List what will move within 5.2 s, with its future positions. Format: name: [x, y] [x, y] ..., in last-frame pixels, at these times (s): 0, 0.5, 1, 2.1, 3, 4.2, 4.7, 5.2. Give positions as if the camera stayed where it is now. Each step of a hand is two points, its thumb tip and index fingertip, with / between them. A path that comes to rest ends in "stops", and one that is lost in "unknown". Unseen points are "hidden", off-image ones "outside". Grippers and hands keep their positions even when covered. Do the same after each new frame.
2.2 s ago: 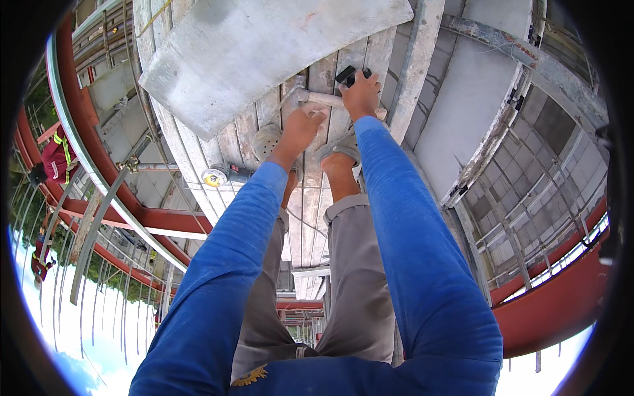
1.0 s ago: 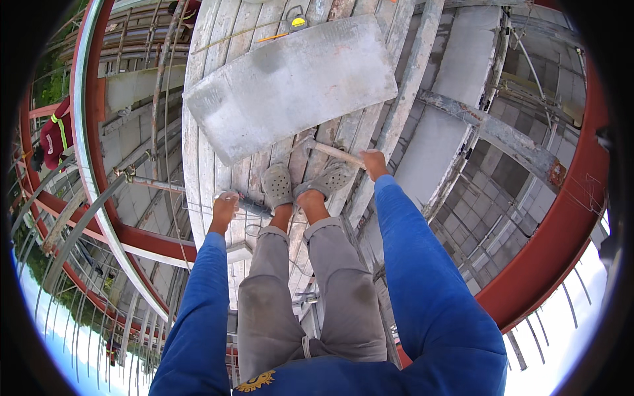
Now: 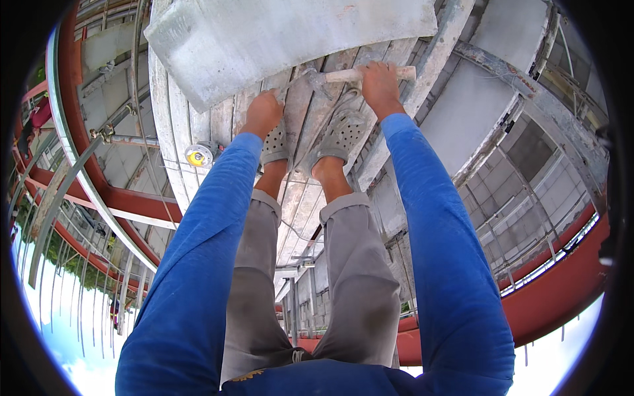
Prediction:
grey concrete panel: [287, 35] [287, 35] [287, 35] [295, 17] [308, 58] [274, 37] [279, 23] [280, 15]
short metal rod: [322, 127] [324, 123] [332, 132] hidden hidden hidden [446, 13] outside
left hand: [280, 101]/[275, 91] [261, 96]/[258, 91] [280, 161]/[276, 146] [181, 85]/[177, 94] [170, 122]/[175, 130] [148, 102]/[159, 113] [132, 116]/[139, 121] [136, 135]/[131, 125]
right hand: [366, 77]/[359, 70] [350, 97]/[352, 85] [369, 108]/[372, 102] outside/[431, 5] [454, 45]/[465, 60] [469, 1]/[480, 10] outside outside

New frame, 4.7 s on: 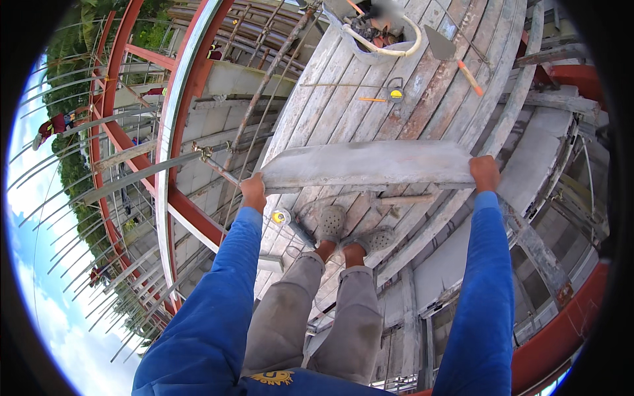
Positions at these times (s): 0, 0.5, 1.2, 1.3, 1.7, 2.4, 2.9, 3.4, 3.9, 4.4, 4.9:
grey concrete panel: [367, 165] [371, 160] [377, 159] [375, 156] [371, 152] [374, 156] [368, 155] [367, 155] [384, 153] [380, 154] [401, 153]
left hand: [259, 171]/[258, 175] [252, 182]/[251, 174] [250, 168]/[256, 171] [246, 163]/[253, 166] [244, 154]/[250, 158] [243, 156]/[249, 160] [252, 152]/[256, 160] [260, 153]/[255, 147] [268, 163]/[255, 159] [262, 160]/[257, 158] [321, 164]/[310, 135]
right hand: [478, 160]/[481, 163] [476, 150]/[478, 153] [474, 156]/[475, 161] [472, 151]/[472, 156] [459, 148]/[470, 176] [450, 149]/[456, 178] [445, 150]/[457, 176] [445, 147]/[456, 171] [446, 147]/[458, 175] stops

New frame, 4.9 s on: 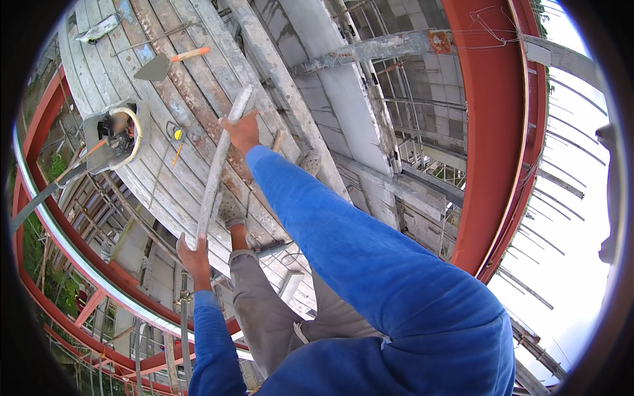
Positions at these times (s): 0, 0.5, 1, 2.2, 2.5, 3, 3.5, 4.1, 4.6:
grey concrete panel: [217, 166] [217, 160] [225, 149] [227, 144] [225, 142] [226, 140] [228, 137] stops
short metal rod: hidden hidden [425, 102] [403, 102] stops
left hand: [205, 236]/[183, 233] [210, 151]/[191, 141] [218, 156]/[199, 148] [217, 151]/[198, 140] [215, 145]/[195, 133] [216, 140]/[197, 129] [219, 140]/[201, 128] [218, 146]/[199, 134] [216, 146]/[196, 134]
right hand: [221, 121]/[258, 111] [280, 112]/[286, 113] [420, 96]/[420, 95] [424, 93]/[421, 93] [391, 79]/[390, 73] unknown

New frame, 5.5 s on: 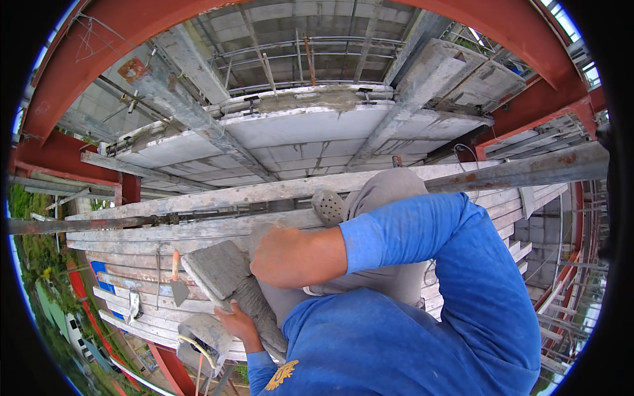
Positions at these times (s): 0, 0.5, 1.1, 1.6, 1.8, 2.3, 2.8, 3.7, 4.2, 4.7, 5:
grey concrete panel: [236, 287] [236, 287] [235, 289] [236, 289] [236, 288] [235, 288] [235, 288] [234, 289] [222, 280] stops
right hand: [286, 272]/[281, 268] [283, 271]/[279, 268] [282, 275]/[278, 268] [285, 282]/[277, 266] [284, 282]/[278, 266] [284, 279]/[283, 272] [280, 280]/[279, 272] [275, 286]/[271, 270] [256, 261]/[246, 247] [256, 257]/[245, 242] [254, 263]/[244, 249]

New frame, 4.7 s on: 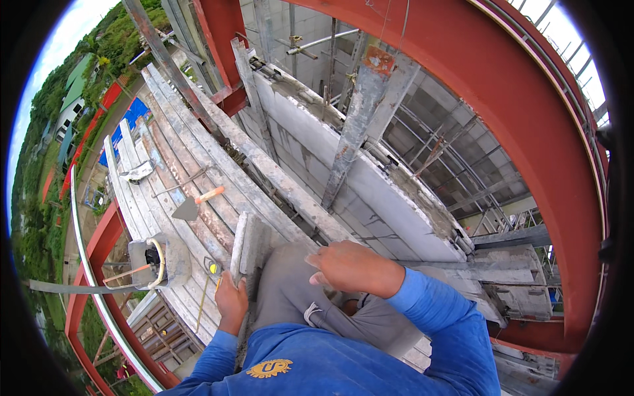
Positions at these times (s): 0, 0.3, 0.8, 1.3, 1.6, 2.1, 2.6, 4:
grey concrete panel: [250, 252] [249, 252] [247, 251] [248, 256] [247, 265] stops
left hand: [243, 282]/[231, 275] [245, 281]/[233, 275] [243, 280]/[230, 274] [240, 279]/[225, 270] [241, 278]/[226, 269] [239, 277]/[221, 266] stops
right hand: [318, 283]/[317, 263] [312, 286]/[312, 267] [305, 295]/[307, 276] [306, 303]/[314, 288] [304, 306]/[312, 291] stops

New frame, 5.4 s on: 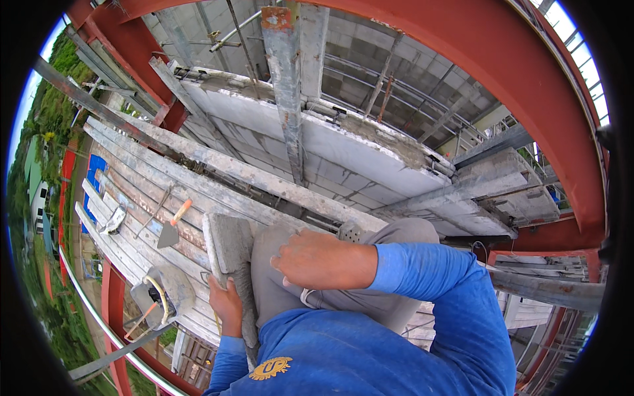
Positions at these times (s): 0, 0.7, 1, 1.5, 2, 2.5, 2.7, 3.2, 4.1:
grey concrete panel: [234, 262] [233, 263] [229, 264] [235, 265] [232, 259] [256, 301] [256, 301] [260, 298] [331, 286]
left hand: [229, 280]/[210, 276] [228, 280]/[206, 276] [226, 280]/[206, 280] [233, 284]/[214, 284] [243, 280]/[233, 278] [279, 388]/[292, 394] outside [278, 394]/[294, 393] [189, 300]/[187, 309]
right hand: [295, 283]/[292, 266] [297, 281]/[298, 273] [291, 270]/[292, 263] [247, 224]/[266, 222] [210, 220]/[227, 225] [217, 227]/[230, 227] [214, 228]/[228, 227] [230, 221]/[244, 218] [466, 253]/[459, 254]

